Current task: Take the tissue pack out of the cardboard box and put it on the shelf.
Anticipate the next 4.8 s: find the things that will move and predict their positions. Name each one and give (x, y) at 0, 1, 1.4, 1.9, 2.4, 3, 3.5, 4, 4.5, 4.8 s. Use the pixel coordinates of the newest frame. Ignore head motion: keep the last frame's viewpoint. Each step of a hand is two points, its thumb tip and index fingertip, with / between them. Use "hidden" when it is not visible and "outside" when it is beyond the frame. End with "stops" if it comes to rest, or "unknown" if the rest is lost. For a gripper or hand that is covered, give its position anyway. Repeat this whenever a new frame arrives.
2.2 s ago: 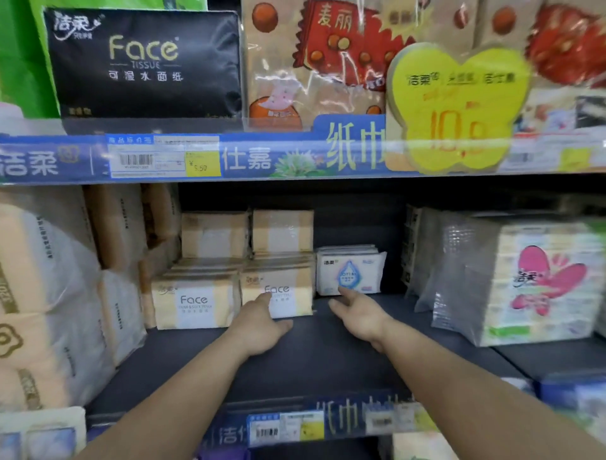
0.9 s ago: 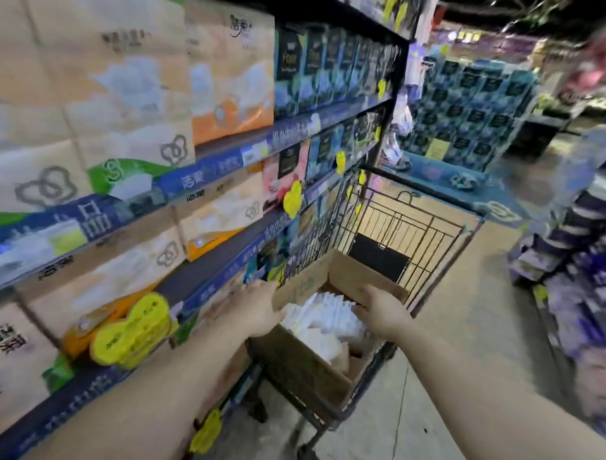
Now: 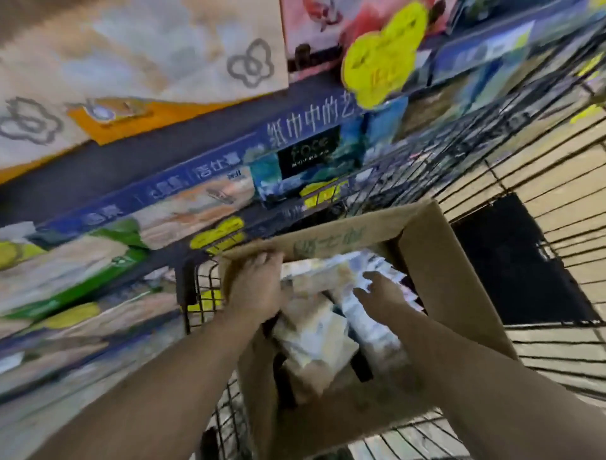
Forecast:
beige and white Face tissue packs: (317, 275) (339, 312) (344, 330) outside hidden hidden hidden hidden hidden hidden
left hand: (292, 281)/(281, 248) (310, 341)/(324, 318) (312, 344)/(326, 326) (186, 341)/(163, 326) unknown
right hand: (354, 287)/(364, 272) (358, 289)/(359, 307) (357, 319)/(360, 321) (271, 280)/(270, 273) unknown

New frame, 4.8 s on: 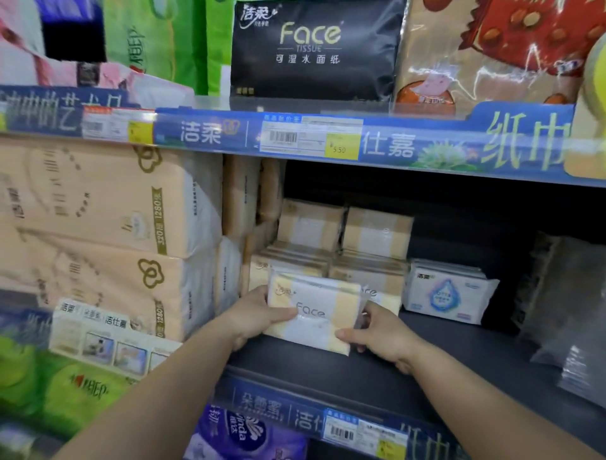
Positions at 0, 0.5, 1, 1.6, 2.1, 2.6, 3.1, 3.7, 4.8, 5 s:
beige and white Face tissue packs: (313, 311) (281, 296) (277, 293) hidden hidden hidden hidden hidden hidden hidden
left hand: (299, 315)/(294, 298) (274, 309)/(270, 269) (305, 312)/(291, 275) unknown
right hand: (336, 335)/(348, 321) (305, 295)/(304, 301) (318, 303)/(342, 295) unknown

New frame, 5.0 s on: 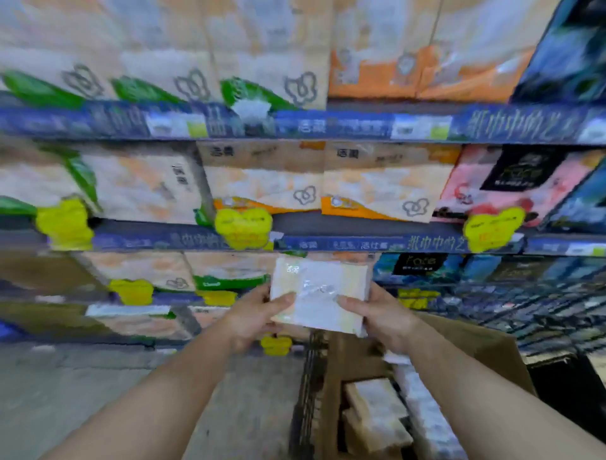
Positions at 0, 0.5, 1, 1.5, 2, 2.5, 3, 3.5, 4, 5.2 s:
beige and white Face tissue packs: (319, 294) outside outside outside outside outside outside hidden hidden hidden
left hand: (292, 295)/(293, 292) outside outside outside outside outside outside outside (183, 340)/(234, 274) (408, 367)/(396, 352)
right hand: (332, 304)/(334, 282) outside outside outside outside outside outside outside (204, 349)/(270, 332) (454, 373)/(456, 359)

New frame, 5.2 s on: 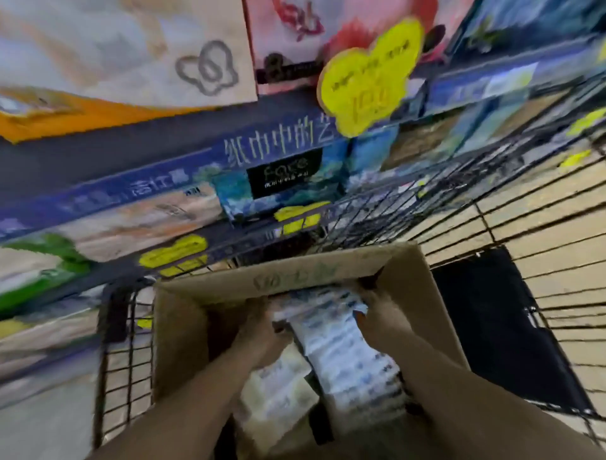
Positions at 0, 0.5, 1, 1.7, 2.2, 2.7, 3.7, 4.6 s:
white tissue packs with blue droplet: (312, 303) (318, 306) (323, 355) outside hidden hidden hidden hidden
left hand: (293, 330)/(279, 308) (311, 332)/(296, 313) (314, 355)/(273, 360) outside/(138, 459) unknown
right hand: (353, 310)/(356, 286) (333, 320)/(344, 289) (350, 351)/(363, 341) outside unknown

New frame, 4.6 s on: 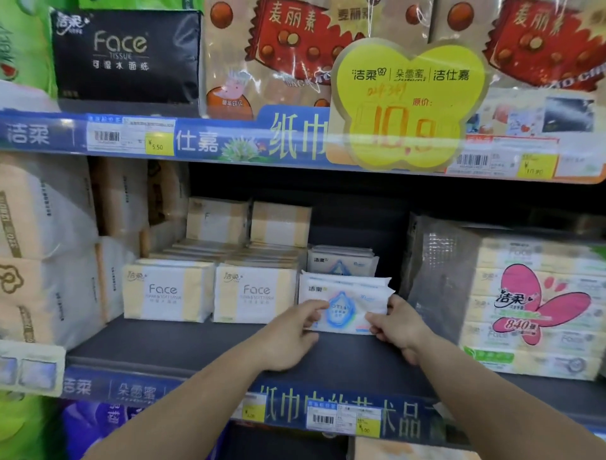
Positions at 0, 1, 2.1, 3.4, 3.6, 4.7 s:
white tissue packs with blue droplet: (344, 304) (340, 284) (350, 276) stops
left hand: (317, 333)/(329, 304) (328, 317)/(328, 278) outside outside outside outside
right hand: (368, 316)/(370, 308) (351, 315)/(351, 292) outside outside outside outside

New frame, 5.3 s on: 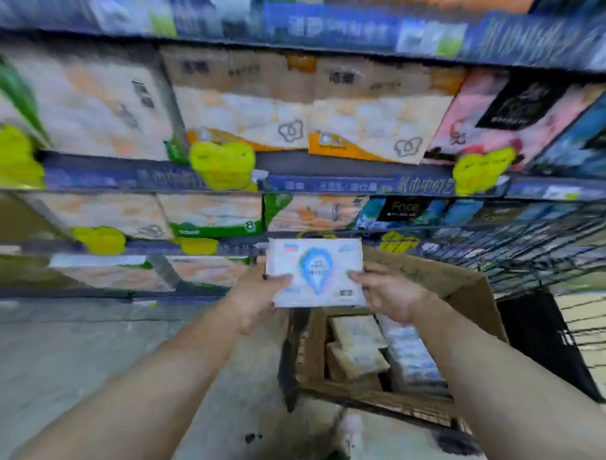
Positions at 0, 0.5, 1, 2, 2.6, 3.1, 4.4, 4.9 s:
white tissue packs with blue droplet: (316, 272) outside outside outside outside outside outside outside
left hand: (292, 281)/(293, 272) outside outside outside outside outside outside outside
right hand: (345, 277)/(336, 272) outside outside outside outside outside outside outside

